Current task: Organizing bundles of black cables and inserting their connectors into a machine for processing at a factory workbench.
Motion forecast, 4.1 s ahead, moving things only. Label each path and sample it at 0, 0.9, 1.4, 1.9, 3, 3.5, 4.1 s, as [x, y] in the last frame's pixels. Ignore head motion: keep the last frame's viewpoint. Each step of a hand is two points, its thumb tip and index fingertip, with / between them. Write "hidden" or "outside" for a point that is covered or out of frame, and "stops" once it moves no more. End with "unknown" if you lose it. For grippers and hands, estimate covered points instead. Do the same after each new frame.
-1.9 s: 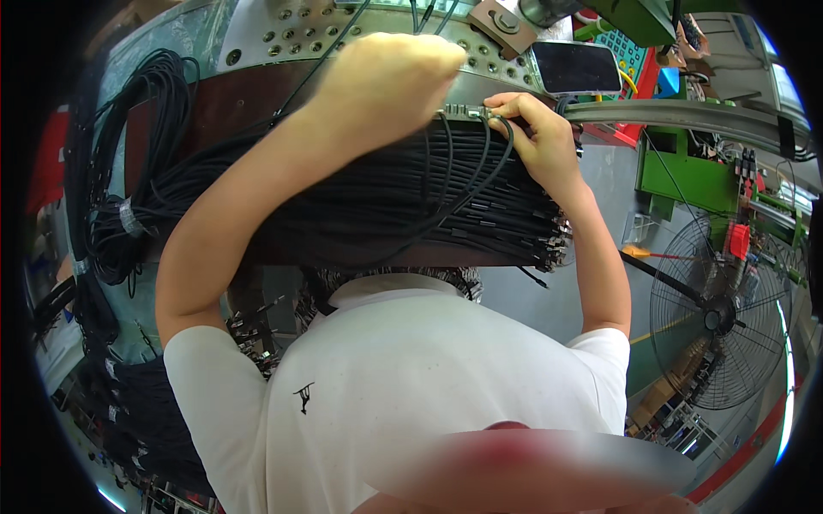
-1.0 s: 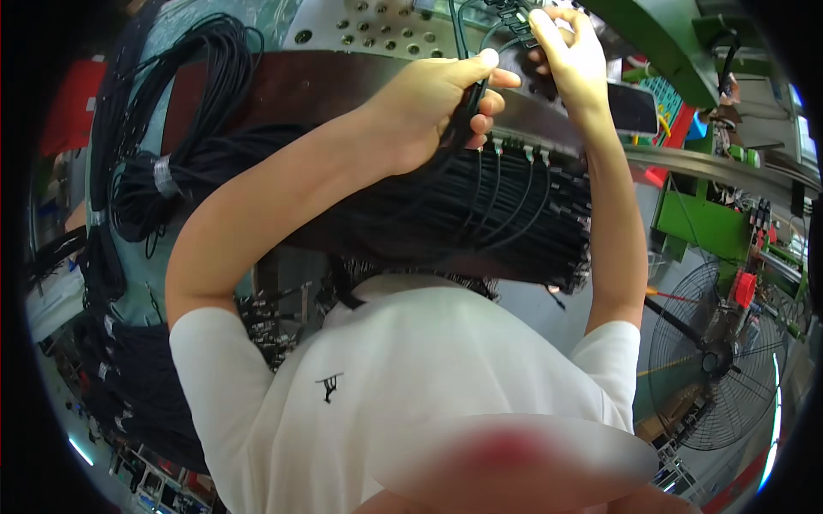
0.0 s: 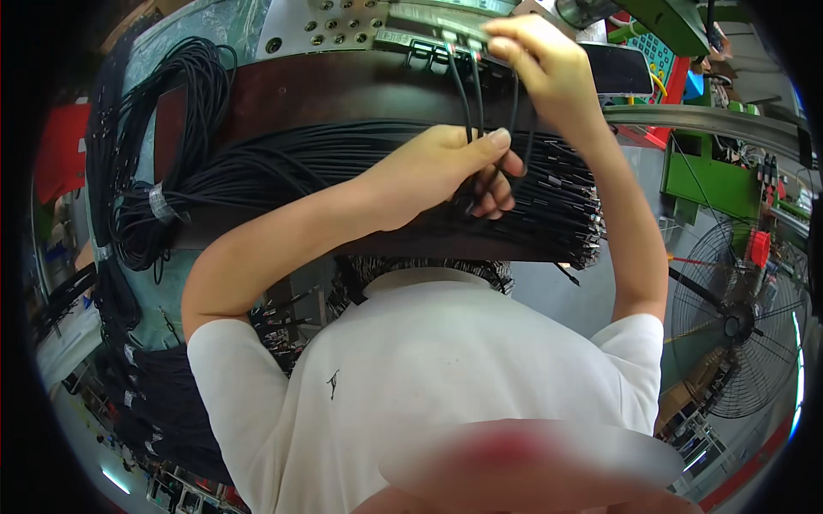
slotted metal fixture bar: [460, 28] outside outside outside hidden hidden hidden
small bunch of black cables: [486, 148] [448, 73] [447, 72] [446, 74] [427, 75] stops
left hand: [501, 125]/[502, 159] outside outside outside [300, 248]/[296, 235] [301, 237]/[300, 225] [443, 278]/[454, 238]
right hand: [493, 44]/[492, 25] outside outside outside [526, 258]/[534, 239] [530, 246]/[534, 230] [592, 136]/[600, 109]

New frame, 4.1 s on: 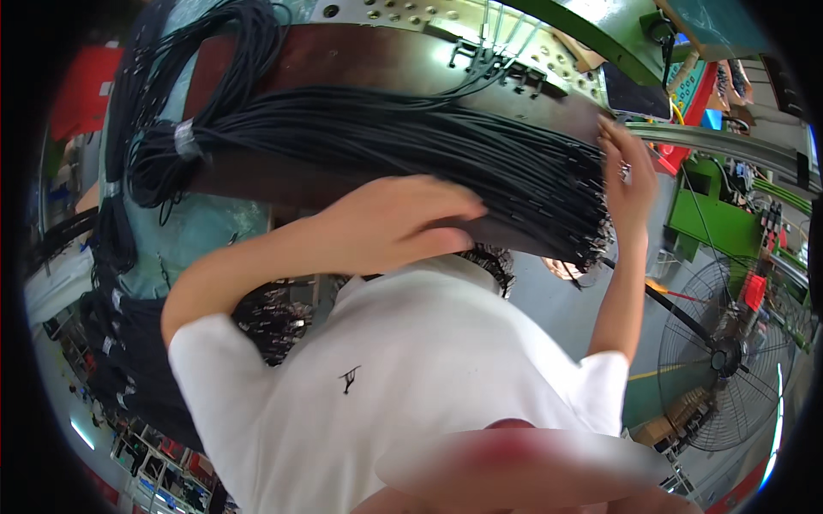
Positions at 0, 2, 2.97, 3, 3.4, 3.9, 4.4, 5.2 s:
slotted metal fixture bar: [499, 58] [499, 58] [499, 58] [499, 58] [499, 58] [499, 58] [499, 58] [519, 109]
small bunch of black cables: hidden [513, 131] [479, 137] [482, 141] [455, 139] [480, 147] [487, 140] [496, 162]
left hand: [460, 251]/[475, 216] [540, 137]/[550, 153] [495, 135]/[501, 144] [496, 138]/[502, 151] [457, 130]/[476, 150] [486, 145]/[495, 174] [476, 118]/[493, 146] [459, 41]/[497, 94]
right hand: [610, 147]/[621, 124] [547, 134]/[558, 109] [536, 117]/[540, 110] [540, 109]/[545, 102] [503, 111]/[503, 100] [532, 107]/[524, 96] [524, 118]/[522, 106] [546, 125]/[549, 115]

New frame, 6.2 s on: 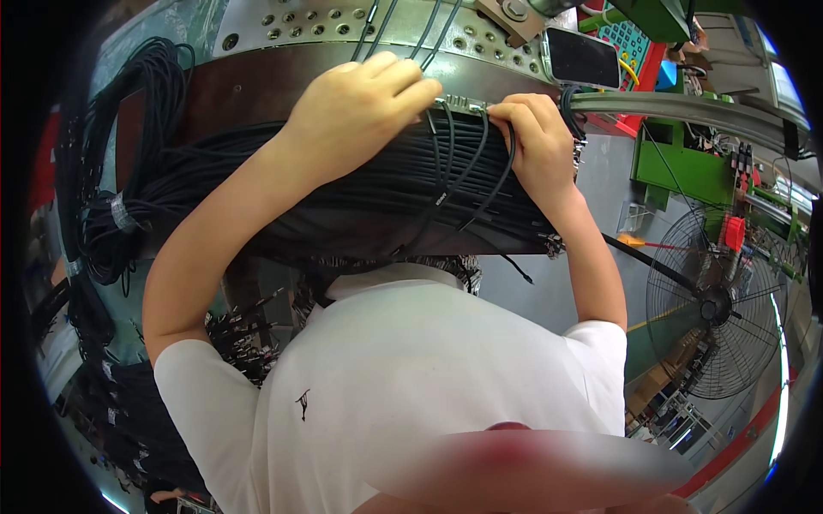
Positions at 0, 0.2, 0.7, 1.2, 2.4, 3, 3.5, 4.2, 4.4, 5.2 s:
slotted metal fixture bar: [460, 104] [459, 104] [454, 103] [442, 104] [442, 104] hidden hidden outside outside outside
small bunch of black cables: [401, 32] [401, 32] [401, 32] [401, 32] [72, 137] hidden hidden hidden hidden hidden
small bunch of black cables: [463, 173] [464, 173] [462, 170] [461, 175] [461, 175] [397, 33] [388, 60] [396, 65] [388, 65] [388, 65]
left hand: [406, 109]/[417, 89] [399, 104]/[410, 97] [417, 139]/[438, 128] outside [73, 125]/[68, 124] outside/[443, 5] outside outside outside [270, 243]/[265, 230]
right hand: [500, 117]/[500, 111] [509, 124]/[502, 119] [477, 109]/[480, 105] outside [450, 59]/[450, 37] outside outside outside [496, 17]/outside [506, 235]/[510, 220]

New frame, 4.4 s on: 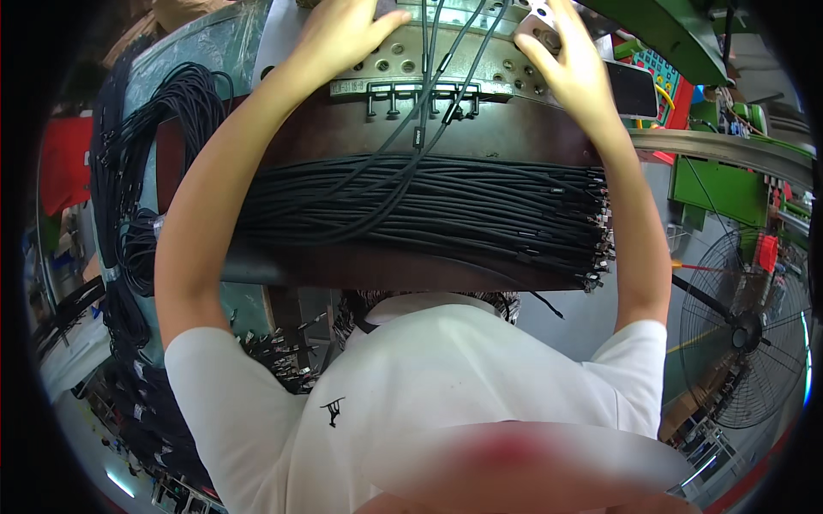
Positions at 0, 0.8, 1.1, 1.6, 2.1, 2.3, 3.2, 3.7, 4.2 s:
slotted metal fixture bar: [422, 87] [422, 87] [422, 87] [422, 87] [422, 87] [422, 87] [422, 87] [477, 122] [501, 140]
black plastic molding runner: [422, 102] [422, 102] [422, 102] [422, 102] [422, 102] [422, 102] [422, 102] [476, 114] [489, 99]
left hand: [395, 21]/outside [312, 266]/[308, 253] [311, 261]/[311, 249] [331, 276]/[323, 253] [359, 325]/[356, 295] [377, 340]/[378, 301] [311, 267]/[303, 167] [317, 219]/[316, 175] [427, 149]/[430, 121]
right hand: [533, 51]/[547, 10] [545, 264]/[550, 249] [546, 259]/[546, 247] [666, 181]/[665, 166] [640, 78]/[635, 71] [658, 67]/[660, 53] [462, 131]/[463, 82] [476, 133]/[510, 104] [491, 98]/[524, 101]

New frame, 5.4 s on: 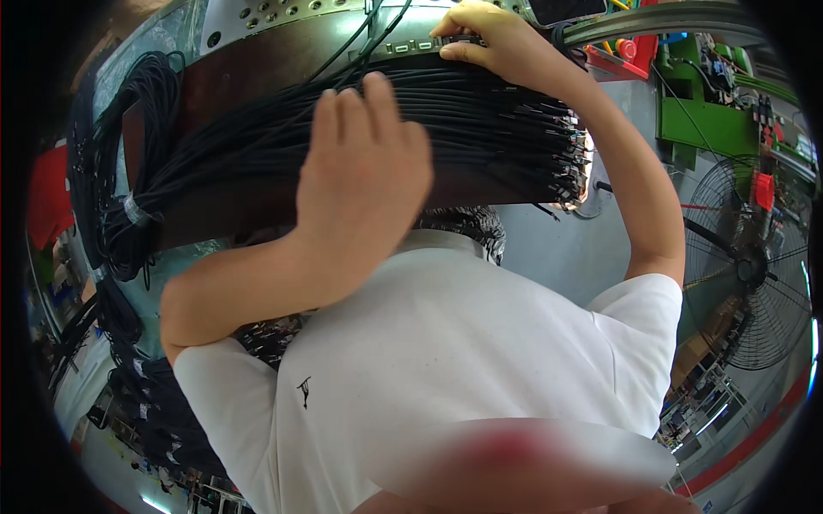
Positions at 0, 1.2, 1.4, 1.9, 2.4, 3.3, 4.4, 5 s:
small bunch of black cables: [366, 41] [366, 41] [366, 41] [366, 41] [366, 41] [366, 41] [366, 41] outside
small bunch of black cables: hidden [366, 109] [331, 117] [344, 105] [361, 99] [387, 77] [442, 97] [438, 107]
left hand: [387, 156]/[385, 149] [418, 114]/[437, 131] [391, 114]/[419, 111] [382, 107]/[406, 105] [405, 100]/[425, 127] [429, 81]/[433, 93] [322, 27]/[348, 23] outside
right hand: [446, 50]/[441, 33] [440, 71]/[422, 50] [439, 50]/[436, 37] [425, 58]/[421, 43] [446, 85]/[431, 72] [483, 50]/[474, 33] [497, 59]/[493, 49] outside

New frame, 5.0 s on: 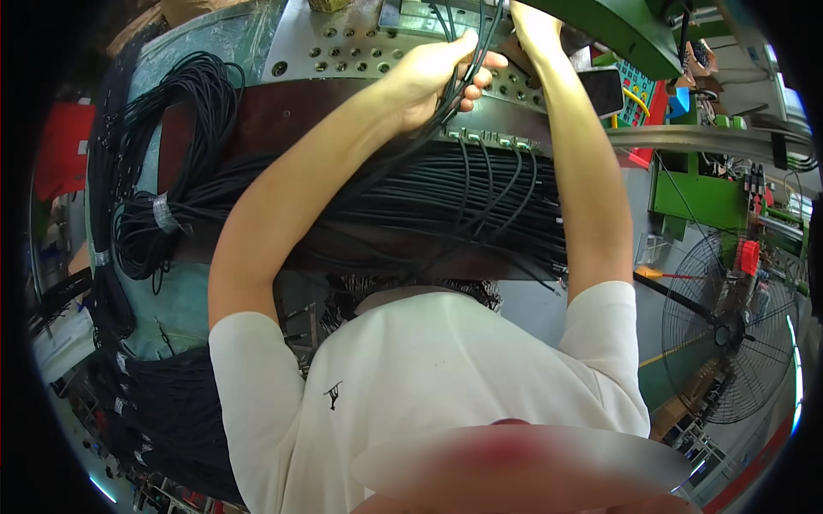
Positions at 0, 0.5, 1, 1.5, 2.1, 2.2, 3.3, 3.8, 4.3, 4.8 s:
slotted metal fixture bar: [486, 137] [486, 137] [486, 137] [468, 141] hidden hidden hidden [453, 30] [453, 30] hidden
slotted metal fixture bar: hidden [415, 63] [406, 60] [437, 81] stops
small bunch of black cables: [463, 80] [289, 185] [141, 106] hidden hidden hidden hidden hidden hidden hidden
small bunch of black cables: [495, 199] [495, 199] [495, 199] [495, 199] [417, 67] [418, 67] [428, 87] [432, 92] stops
black plastic molding runner: hidden [426, 74] [394, 69] [439, 93] stops
left hand: [475, 34]/[502, 66] [279, 111]/[265, 165] [96, 91]/[95, 116] [285, 93]/[309, 99] outside/[457, 6] outside/[462, 7] [427, 15]/outside [409, 36]/outside [302, 267]/[297, 253] [304, 254]/[302, 241]
right hand: outside [453, 69]/[467, 88] [421, 61]/[430, 69] [483, 136]/[481, 120] [474, 8]/outside [476, 9]/outside [496, 31]/[508, 11] [513, 51]/[527, 24] [527, 263]/[534, 246] [534, 256]/[535, 243]

